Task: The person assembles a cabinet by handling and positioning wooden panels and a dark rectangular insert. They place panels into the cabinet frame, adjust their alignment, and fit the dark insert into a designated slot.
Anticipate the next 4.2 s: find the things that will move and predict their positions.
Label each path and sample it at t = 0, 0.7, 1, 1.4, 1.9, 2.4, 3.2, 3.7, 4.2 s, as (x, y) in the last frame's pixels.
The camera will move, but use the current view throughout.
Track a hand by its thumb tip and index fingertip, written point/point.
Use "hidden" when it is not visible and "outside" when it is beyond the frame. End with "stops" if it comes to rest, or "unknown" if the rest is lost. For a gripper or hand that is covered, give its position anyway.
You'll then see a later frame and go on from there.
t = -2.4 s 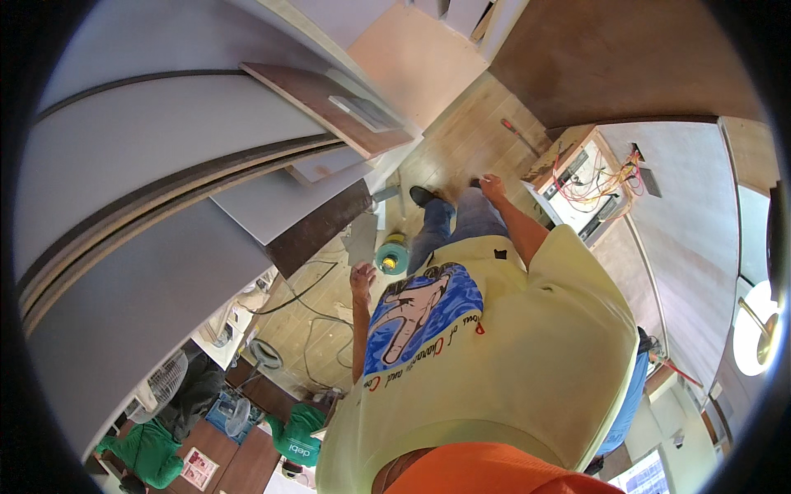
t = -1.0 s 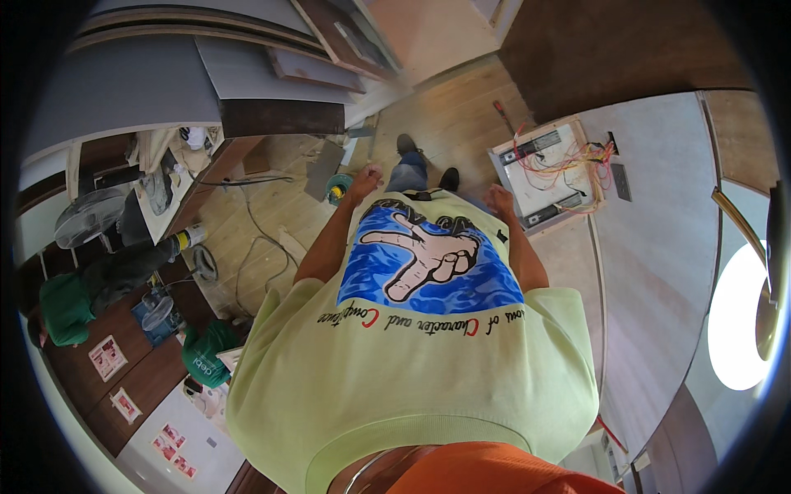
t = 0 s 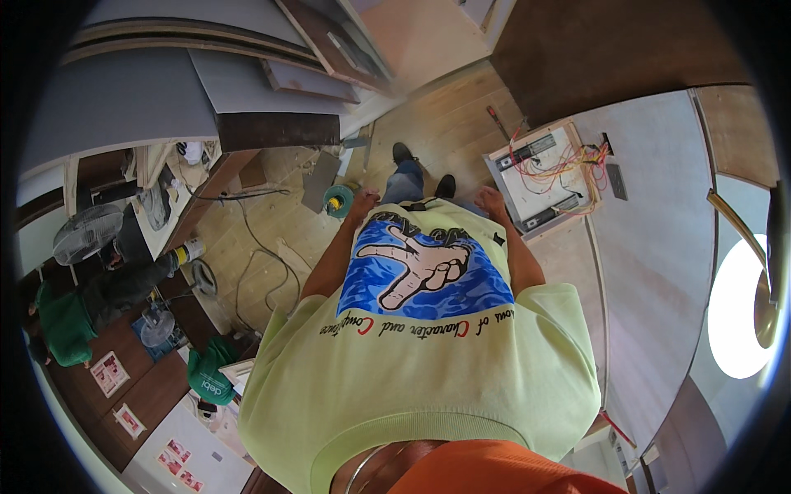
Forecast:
left hand: (377, 196)/(378, 191) (378, 198)/(378, 194) (378, 196)/(379, 193) (378, 195)/(379, 194) (381, 193)/(383, 191) (380, 193)/(382, 190) (377, 190)/(379, 189) (375, 187)/(376, 187) (370, 181)/(373, 179)
right hand: (480, 191)/(478, 187) (479, 189)/(475, 188) (477, 187)/(474, 188) (477, 186)/(473, 184) (478, 185)/(476, 180) (479, 186)/(477, 181) (476, 182)/(472, 184) (474, 183)/(474, 178) (467, 177)/(466, 174)

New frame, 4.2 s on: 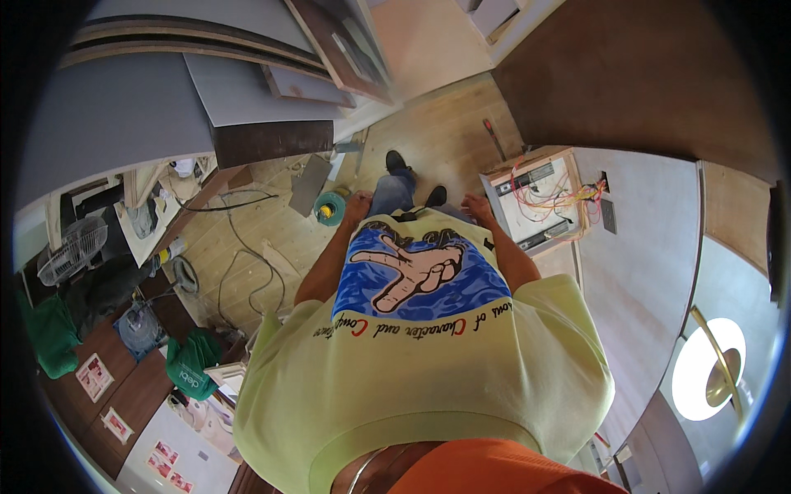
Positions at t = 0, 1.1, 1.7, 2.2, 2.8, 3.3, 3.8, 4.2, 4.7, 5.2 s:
left hand: (367, 196)/(371, 194) (372, 121)/(376, 121) (431, 63)/(432, 66) (413, 53)/(411, 53) (397, 45)/(389, 40) stops
right hand: (465, 199)/(463, 194) (484, 78)/(483, 77) (487, 59)/(487, 61) (458, 39)/(458, 33) (452, 32)/(452, 23) (454, 33)/(453, 23) (455, 35)/(455, 25) (452, 32)/(451, 22) stops

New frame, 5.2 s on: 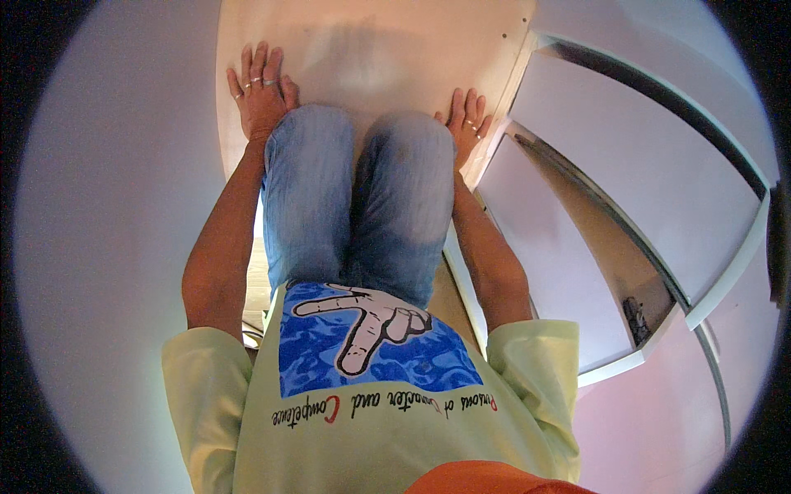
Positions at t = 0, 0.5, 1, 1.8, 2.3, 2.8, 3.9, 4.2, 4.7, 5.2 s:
right hand: (437, 114)/(459, 91) (435, 114)/(458, 91) (439, 114)/(457, 92) (479, 37)/(512, 25) (495, 40)/(521, 31) (494, 37)/(516, 28) (496, 43)/(506, 30) (480, 54)/(492, 36) (477, 110)/(486, 87) (475, 109)/(483, 86)

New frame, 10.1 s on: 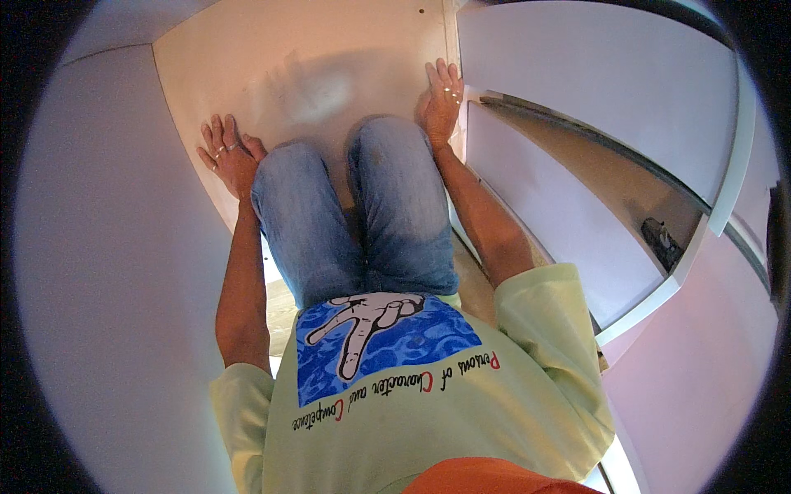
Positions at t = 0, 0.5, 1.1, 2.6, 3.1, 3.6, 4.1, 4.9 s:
left hand: (246, 136)/(228, 114) (244, 136)/(228, 115) (244, 136)/(228, 114) (245, 138)/(229, 114) (244, 137)/(228, 114) (245, 137)/(229, 114) (245, 137)/(229, 114) (258, 137)/(246, 124)

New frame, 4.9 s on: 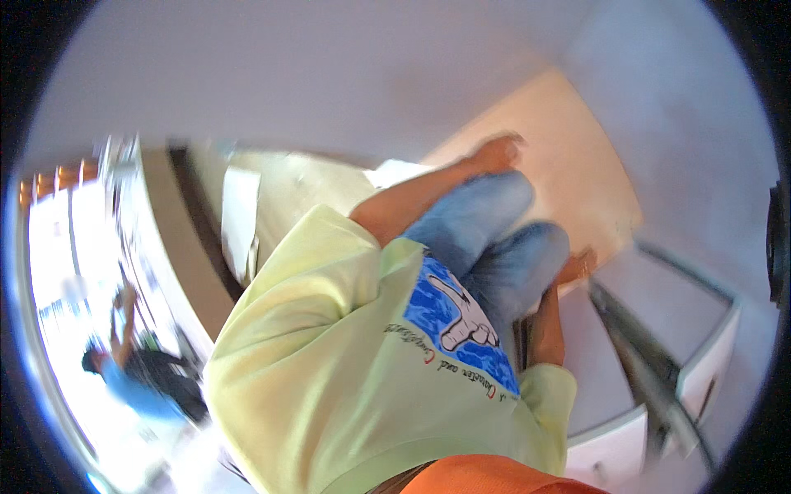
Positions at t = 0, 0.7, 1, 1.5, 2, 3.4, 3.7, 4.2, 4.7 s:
dark rectangular laminate sheet: hidden (273, 86) (273, 86) (273, 86) (273, 86) (206, 209) (215, 243) (393, 202) (588, 238)
left hand: (516, 156)/(519, 145) (390, 191)/(397, 190) (333, 155)/(336, 152) (314, 113)/(316, 111) (305, 96)/(308, 94) (162, 173)/(166, 164) (129, 259)/(126, 238) (283, 148)/outside (549, 180)/(555, 162)
right hand: (575, 252)/(589, 245) (587, 242)/(595, 236) (576, 245)/(586, 238) (580, 265)/(591, 260) (575, 277)/(587, 274) (459, 176)/(464, 159) (310, 283)/(297, 271) (456, 279)/(469, 281) (598, 264)/(608, 265)

